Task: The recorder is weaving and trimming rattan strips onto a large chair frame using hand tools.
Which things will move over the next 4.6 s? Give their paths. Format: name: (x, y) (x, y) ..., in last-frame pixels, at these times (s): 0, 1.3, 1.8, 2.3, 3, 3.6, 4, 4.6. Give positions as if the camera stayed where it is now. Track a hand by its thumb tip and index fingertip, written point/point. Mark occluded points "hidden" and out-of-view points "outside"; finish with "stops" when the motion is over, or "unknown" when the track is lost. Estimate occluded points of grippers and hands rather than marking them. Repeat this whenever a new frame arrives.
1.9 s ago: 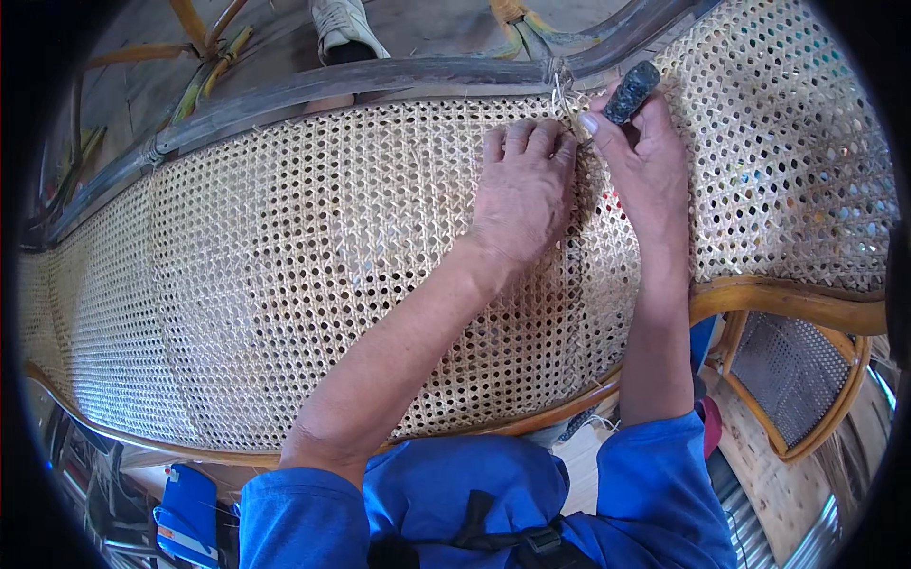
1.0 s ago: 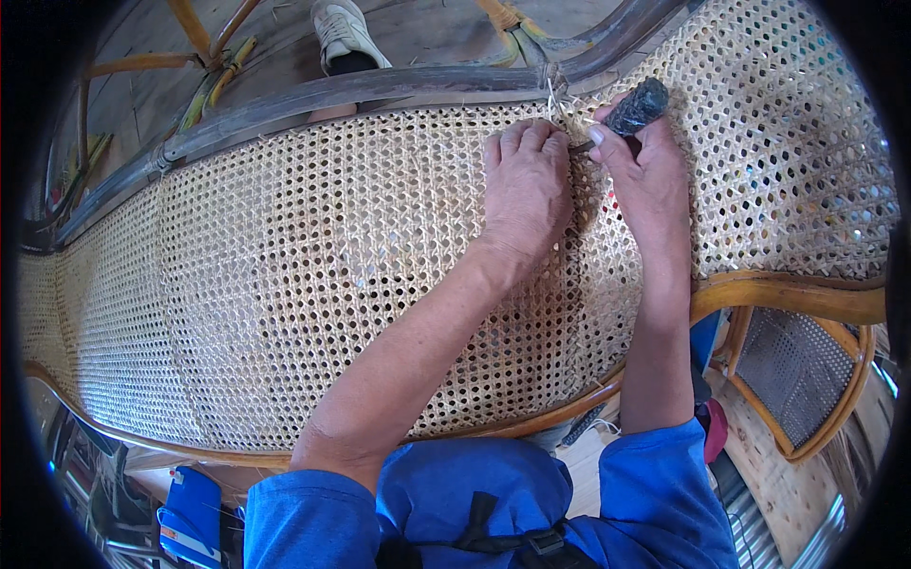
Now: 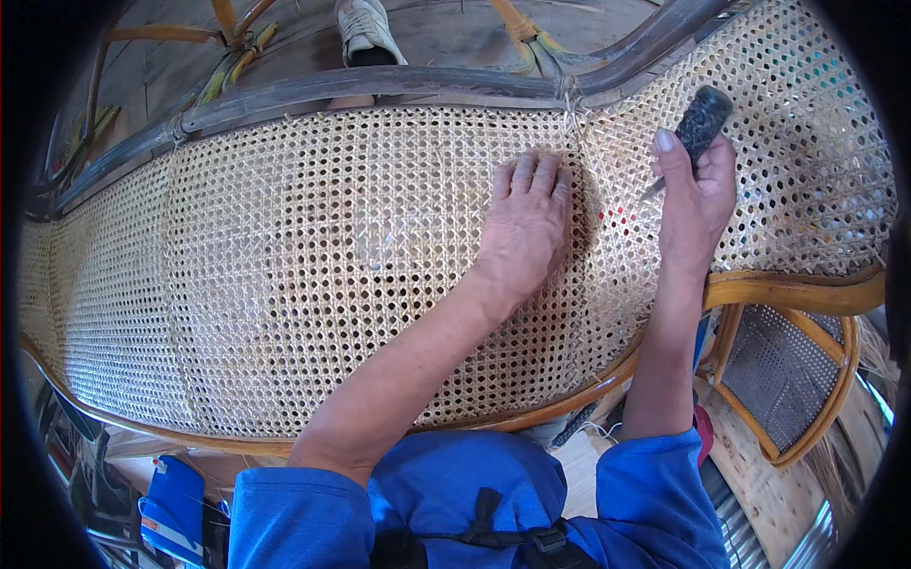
black-handled knife: (689, 139) (639, 122) (640, 118) (649, 127) (669, 234) (559, 293) (582, 234) (581, 231)
left hand: (563, 204)/(562, 163) (577, 152)/(557, 111) (574, 149)/(559, 109) (581, 147)/(561, 107) (594, 248)/(588, 220) (558, 252)/(569, 240) (555, 157)/(557, 148) (557, 154)/(562, 146)
right hand: (664, 131)/(676, 128) (643, 80)/(635, 73) (647, 72)/(640, 71) (659, 83)/(653, 79) (697, 239)/(708, 201) (556, 328)/(565, 319) (575, 244)/(571, 241) (593, 204)/(571, 206)

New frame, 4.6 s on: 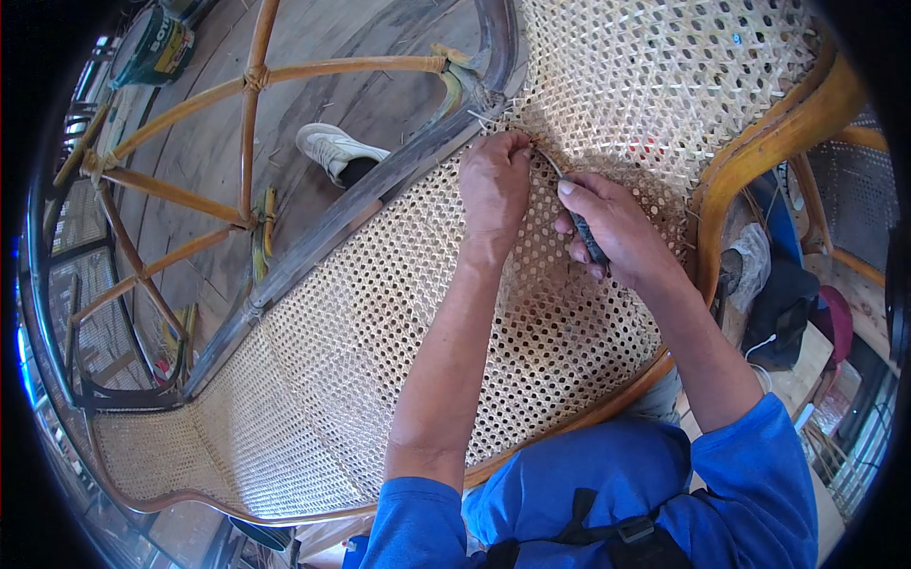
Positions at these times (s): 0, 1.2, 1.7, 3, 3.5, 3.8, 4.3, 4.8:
black-handled knife: (574, 211) (578, 188) (578, 188) (621, 229) (617, 227) (617, 227) (619, 229) (597, 172)
short thin rattan strip: (488, 125) (490, 120) (489, 122) (504, 94) (511, 110) (498, 92) (507, 86) (490, 92)
left hand: (522, 153)/(522, 142) (522, 144)/(521, 134) (523, 147)/(519, 135) (516, 136)/(516, 135) (523, 139)/(516, 131) (527, 140)/(518, 132) (526, 135)/(517, 125) (531, 131)/(525, 121)
right hand: (562, 183)/(556, 191) (568, 162)/(566, 178) (566, 162)/(567, 181) (616, 234)/(606, 214) (609, 241)/(604, 216) (610, 240)/(606, 217) (607, 241)/(605, 217) (605, 199)/(599, 157)

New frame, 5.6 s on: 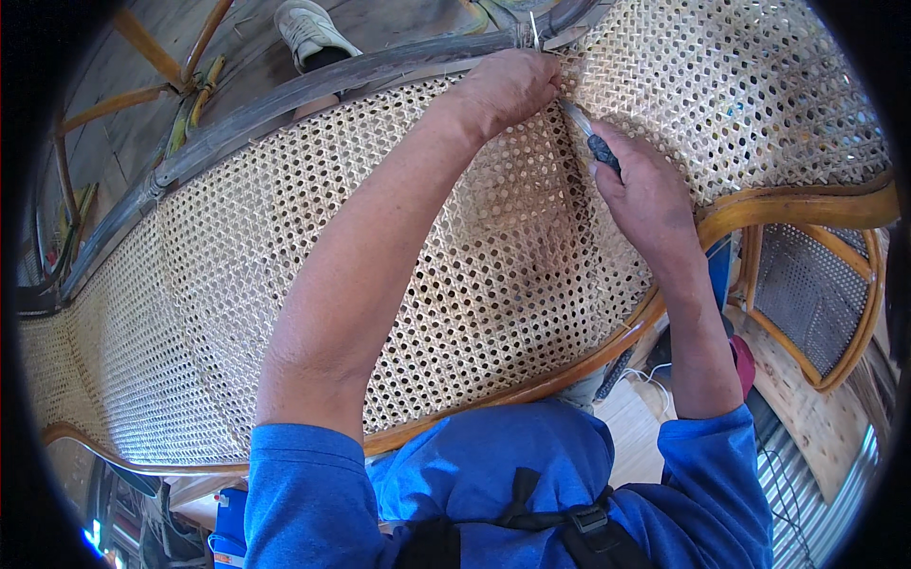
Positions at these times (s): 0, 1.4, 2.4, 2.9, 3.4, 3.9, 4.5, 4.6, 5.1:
black-handled knife: (596, 144) (589, 144) (637, 117) (631, 54) (566, 51) (608, 133) (610, 136) (614, 142) (622, 203)
left hand: (555, 92)/(552, 84) (555, 94)/(548, 85) (542, 102)/(543, 95) (550, 147)/(545, 115) (541, 151)/(541, 122) (566, 169)/(547, 121) (569, 173)/(545, 124) (564, 172)/(544, 122) (537, 141)/(530, 108)
right hand: (603, 164)/(602, 123) (604, 173)/(596, 131) (653, 143)/(642, 106) (596, 63)/(606, 38) (557, 70)/(560, 46) (604, 140)/(612, 126) (604, 145)/(612, 124) (606, 153)/(615, 131) (602, 213)/(619, 190)

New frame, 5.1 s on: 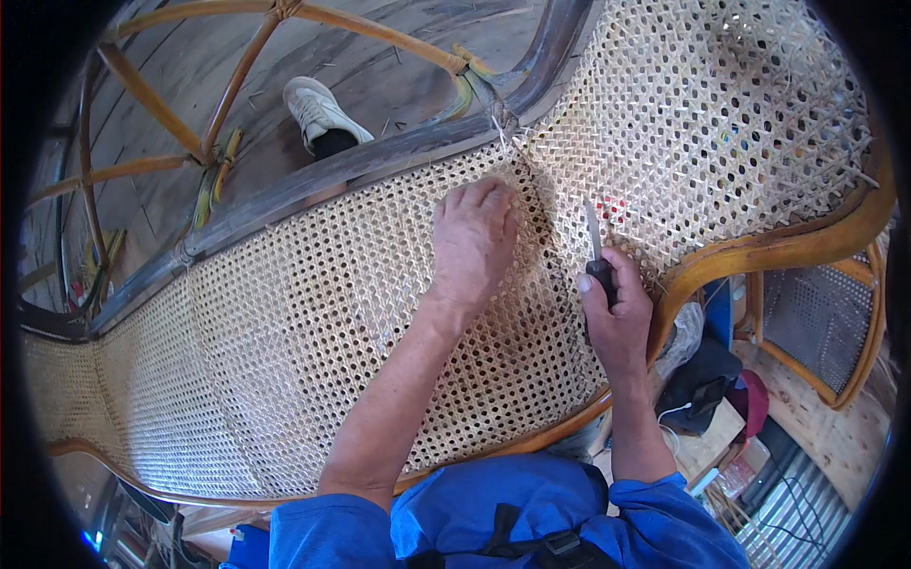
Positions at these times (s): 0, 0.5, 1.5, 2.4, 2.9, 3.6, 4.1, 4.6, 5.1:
black-handled knife: (598, 267) (596, 271) (599, 269) (592, 270) (594, 270) (637, 330) (649, 383) (631, 249) (578, 164)
short thin rattan strip: (503, 137) (519, 149) (530, 95) (500, 160) (486, 149) (496, 140) (498, 129) stops
left hand: (516, 218)/(508, 186) (524, 172)/(517, 161) (509, 105)/(513, 94) (495, 188)/(495, 184) (499, 195)/(500, 179) (512, 163)/(502, 159) (500, 156)/(488, 151) (526, 159)/(510, 158) (529, 157)/(515, 150)
right hand: (579, 280)/(595, 255) (576, 285)/(597, 257) (578, 284)/(600, 256) (570, 287)/(596, 257) (574, 284)/(595, 254) (625, 340)/(638, 311) (639, 397)/(651, 377) (624, 269)/(630, 248) (583, 174)/(602, 171)

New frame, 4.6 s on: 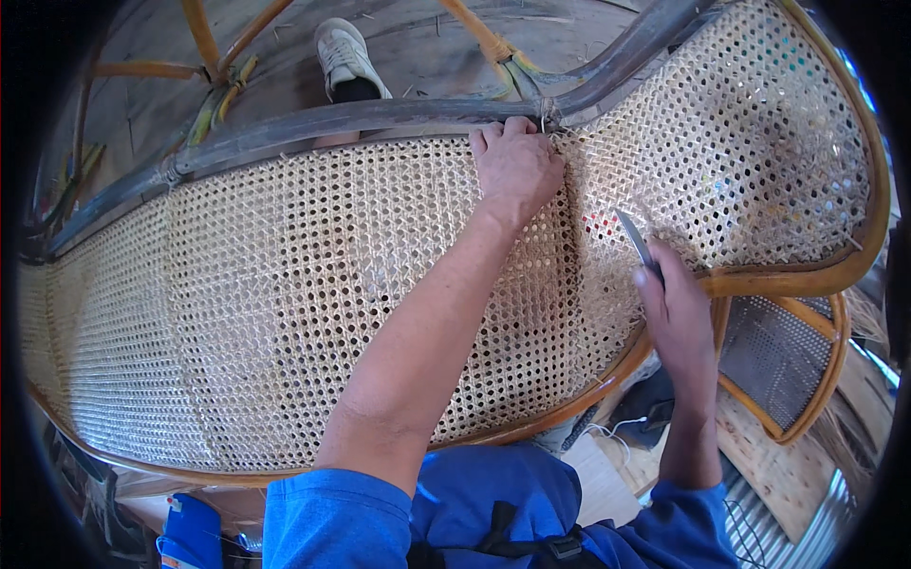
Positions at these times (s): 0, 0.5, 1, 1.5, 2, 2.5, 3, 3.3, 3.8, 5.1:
black-handled knife: (648, 259) (610, 174) (599, 170) (609, 172) (614, 191) (613, 179) (622, 183) (694, 362) hidden hidden
left hand: (557, 158)/(539, 153) (560, 156)/(545, 146) (562, 157)/(543, 149) (555, 152)/(542, 145) (553, 153)/(541, 145) (559, 156)/(542, 146) (560, 156)/(544, 143) (549, 151)/(532, 146) (545, 153)/(534, 147) (575, 172)/(538, 122)
right hand: (640, 275)/(644, 258) (613, 184)/(626, 186) (604, 181)/(620, 182) (615, 185)/(626, 185) (621, 203)/(635, 198) (616, 188)/(630, 189) (625, 199)/(640, 200) (670, 370)/(656, 372) (552, 413)/(557, 404) (610, 203)/(604, 173)

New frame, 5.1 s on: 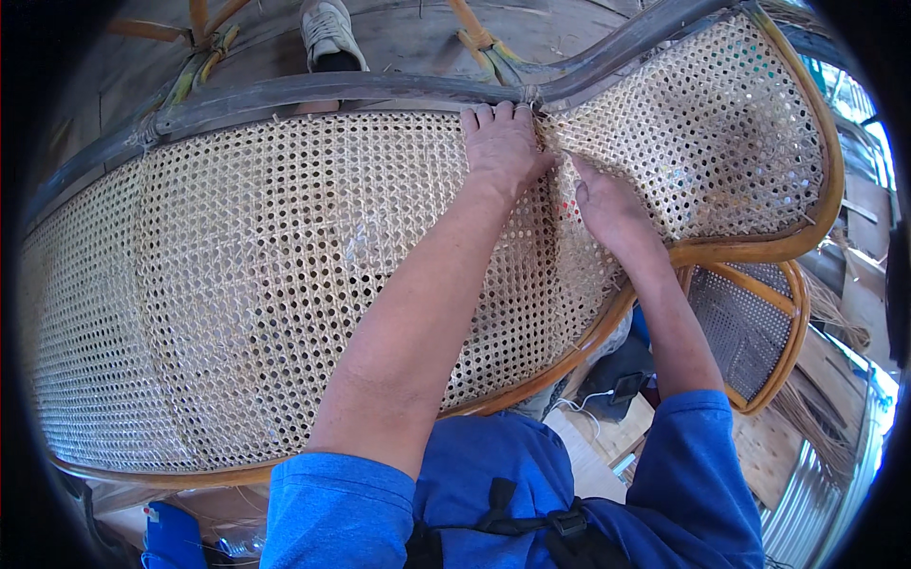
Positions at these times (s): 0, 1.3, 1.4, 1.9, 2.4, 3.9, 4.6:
black-handled knife: hidden (530, 398) (525, 396) (547, 379) (547, 379) hidden hidden
black loop-handled shears: hidden hidden hidden (505, 424) (504, 427) (555, 240) (550, 264)
short thin rattan strip: (535, 110) hidden hidden hidden hidden (517, 124) (514, 121)
left hand: (551, 155)/(518, 107) (519, 131)/(482, 86) (515, 126)/(477, 84) (504, 121)/(488, 99) (488, 123)/(484, 118) (513, 140)/(509, 134) (502, 136)/(505, 128)
right hand: (585, 184)/(579, 157) (505, 403)/(517, 394) (502, 399)/(512, 389) (532, 399)/(535, 392) (500, 429)/(502, 420) (535, 183)/(536, 223) (530, 213)/(534, 254)

